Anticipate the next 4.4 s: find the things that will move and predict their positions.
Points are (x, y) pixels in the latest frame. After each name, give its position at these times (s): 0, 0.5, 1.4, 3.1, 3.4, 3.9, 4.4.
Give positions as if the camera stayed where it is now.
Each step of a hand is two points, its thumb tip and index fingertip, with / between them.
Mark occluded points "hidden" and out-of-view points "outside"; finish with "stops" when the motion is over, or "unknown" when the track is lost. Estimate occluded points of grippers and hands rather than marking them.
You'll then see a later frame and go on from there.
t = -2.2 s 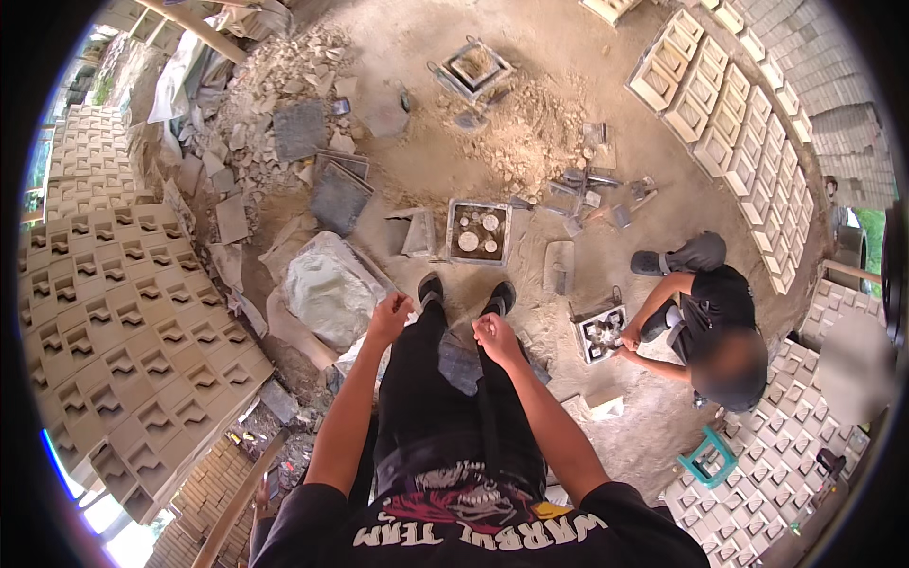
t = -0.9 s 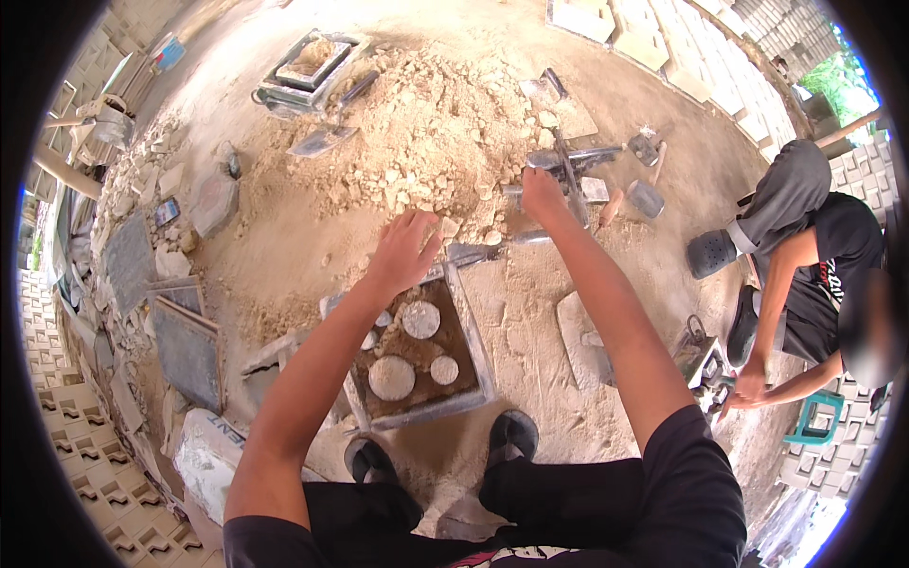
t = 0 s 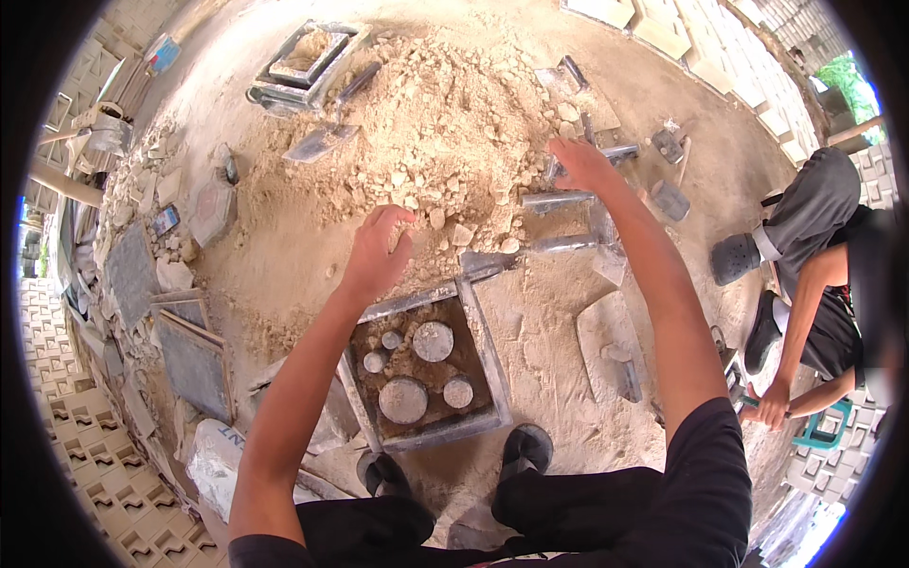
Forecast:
metal tamping tool: (591, 159) (584, 171) (371, 540) (285, 502) (301, 484) (277, 454) (284, 532)
left hand: (407, 236)/(409, 222) (428, 249)/(430, 229) (373, 356)/(383, 367) (342, 374)/(372, 377) stops
right hand: (560, 182)/(555, 153) (541, 161)/(566, 134) (419, 441)/(390, 410) (291, 360)/(329, 388) (296, 338)/(335, 368) (283, 313)/(320, 351) (277, 379)/(322, 399)

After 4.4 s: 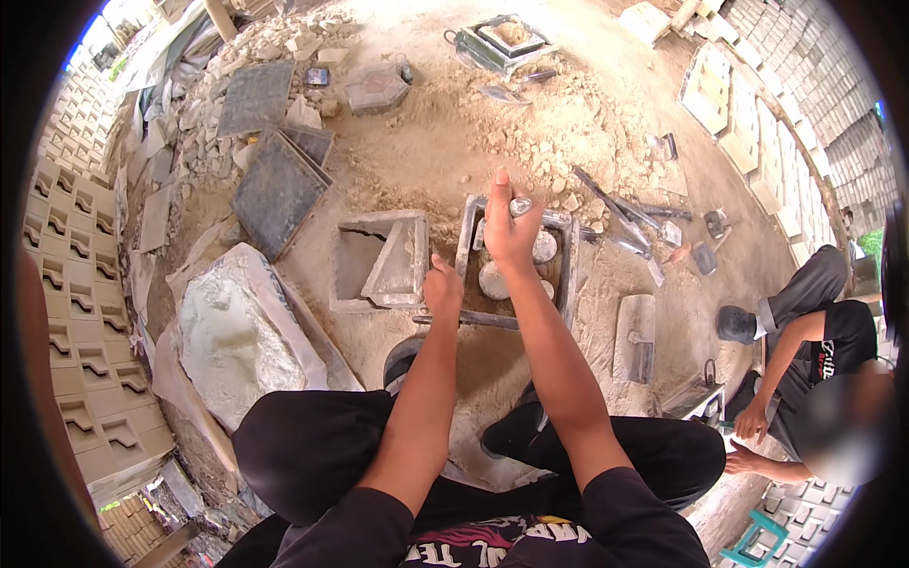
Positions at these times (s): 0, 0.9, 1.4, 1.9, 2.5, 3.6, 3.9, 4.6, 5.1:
metal tamping tool: (508, 216) (527, 262) (512, 257) (518, 282) (522, 292) (525, 262) (516, 263) (527, 261) (525, 284)
right hand: (501, 165)/(496, 208) (513, 212)/(508, 255) (486, 224)/(492, 269) (484, 256)/(500, 289) (499, 259)/(506, 293) (497, 243)/(505, 280) (483, 250)/(499, 287) (494, 247)/(505, 281) (497, 254)/(506, 290)

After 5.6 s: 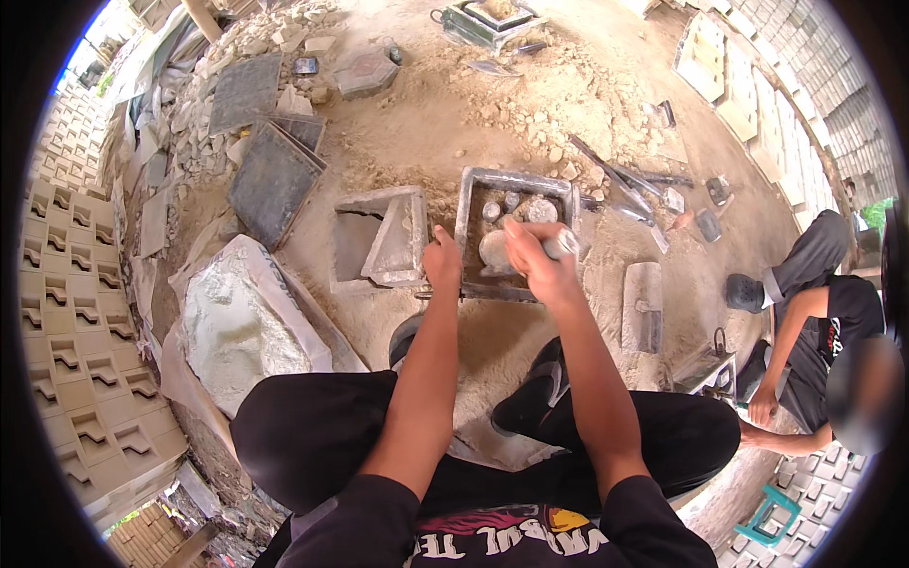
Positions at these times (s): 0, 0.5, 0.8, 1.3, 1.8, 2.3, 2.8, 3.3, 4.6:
metal tamping tool: (551, 247) (560, 258) (569, 259) (587, 264) (603, 263) (557, 257) (543, 255) (527, 252) (539, 247)
left hand: (441, 224)/(450, 246) (461, 220)/(463, 235) (466, 220)/(463, 232) (467, 218)/(461, 232) (459, 216)/(462, 234) (443, 221)/(452, 242) (443, 226)/(450, 242) (440, 216)/(454, 243) (438, 216)/(450, 241)
right hand: (509, 221)/(525, 263) (526, 242)/(540, 271) (533, 242)/(547, 273) (556, 236)/(564, 270) (573, 235)/(581, 265) (526, 232)/(531, 266) (513, 222)/(515, 262) (498, 226)/(506, 259) (497, 227)/(505, 262)

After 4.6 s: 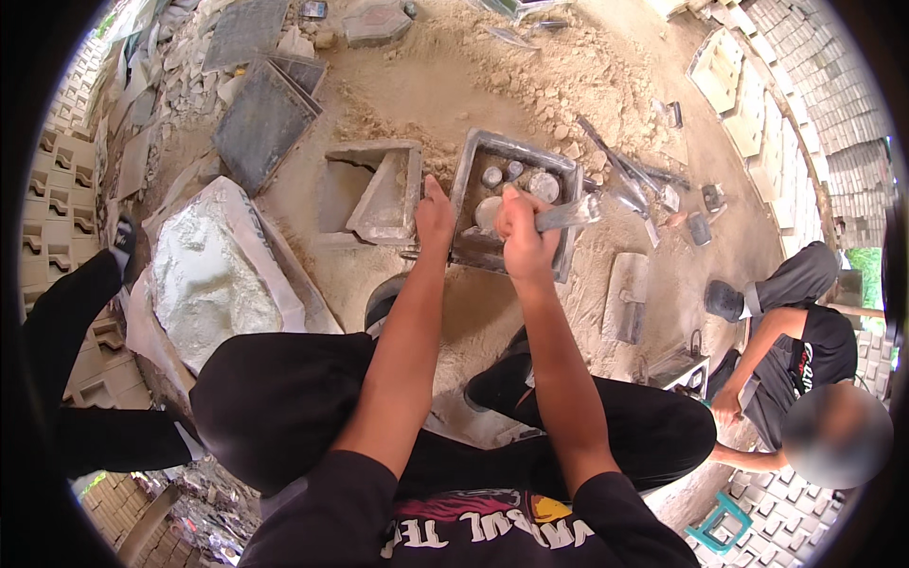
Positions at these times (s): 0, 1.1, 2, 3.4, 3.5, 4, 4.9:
metal tamping tool: (543, 220) (537, 215) (555, 243) (512, 197) (512, 196) (518, 213) (536, 190)
right hand: (502, 193)/(505, 231) (495, 192)/(496, 226) (534, 217)/(535, 248) (493, 160)/(498, 203) (520, 144)/(517, 195) (524, 164)/(508, 212) (556, 140)/(540, 182)

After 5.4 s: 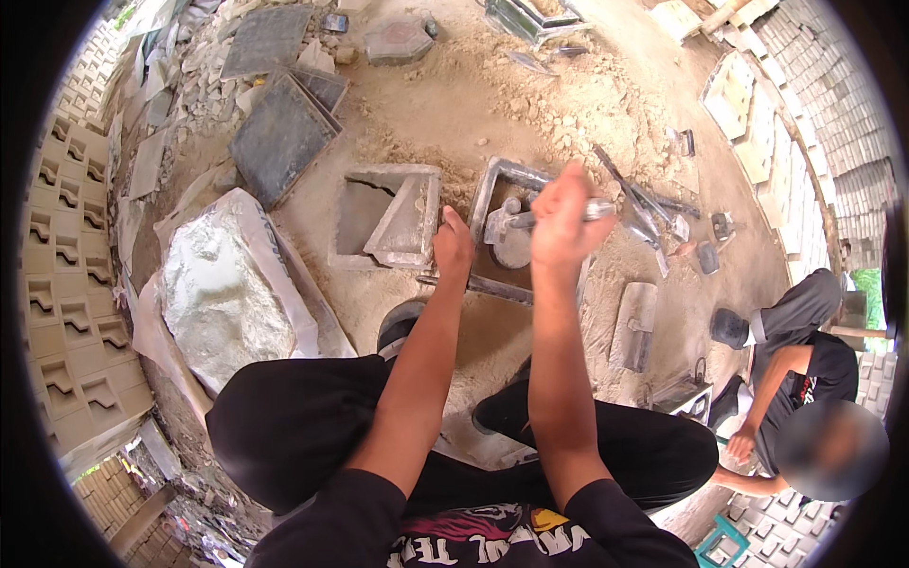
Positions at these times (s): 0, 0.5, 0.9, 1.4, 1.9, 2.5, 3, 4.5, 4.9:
metal tamping tool: (547, 216) (533, 174) (529, 144) (548, 146) (533, 193) (546, 216) (526, 238) (528, 157) (546, 152)
left hand: (448, 205)/(459, 231) (460, 208)/(466, 222) (479, 217)/(475, 192) (469, 215)/(469, 191) (465, 207)/(474, 193) (450, 208)/(464, 212) (450, 205)/(467, 215) (445, 203)/(459, 230) (443, 203)/(459, 225)
right hand: (559, 169)/(540, 205) (536, 135)/(524, 163) (536, 105)/(525, 134) (551, 109)/(537, 139) (519, 154)/(511, 178) (532, 175)/(532, 214) (518, 204)/(512, 237) (524, 122)/(517, 162) (547, 117)/(531, 150)

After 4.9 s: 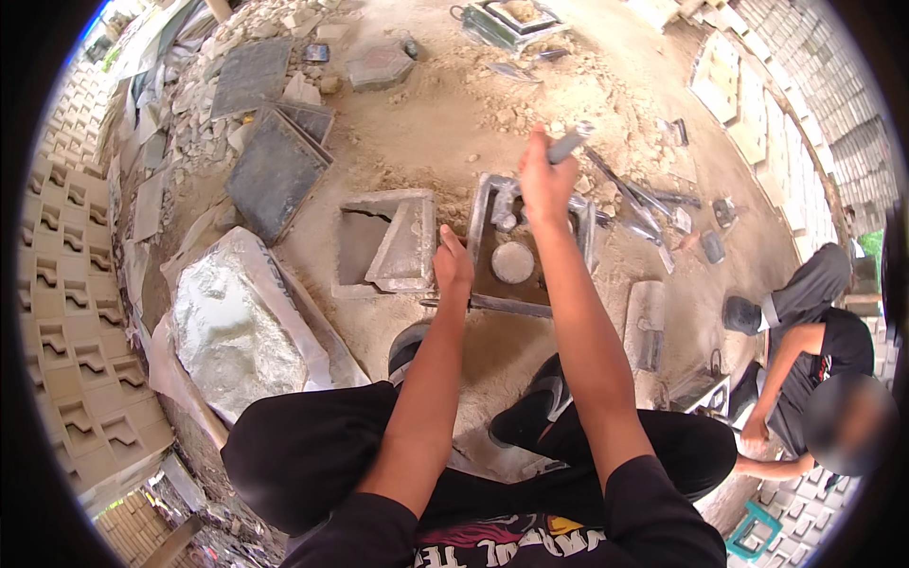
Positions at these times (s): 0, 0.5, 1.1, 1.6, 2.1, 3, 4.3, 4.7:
metal tamping tool: (543, 166) (537, 160) (551, 167) (552, 155) (549, 160) (603, 171) (640, 202) (644, 204)
left hand: (448, 224)/(466, 244) (451, 222)/(467, 249) (457, 223)/(467, 250) (471, 211)/(472, 224) stops
right hand: (540, 130)/(528, 165) (541, 102)/(531, 146) (543, 123)/(544, 163) (552, 112)/(552, 149) (534, 118)/(533, 153) (590, 139)/(590, 175) (644, 167)/(623, 189) (636, 171)/(621, 199)

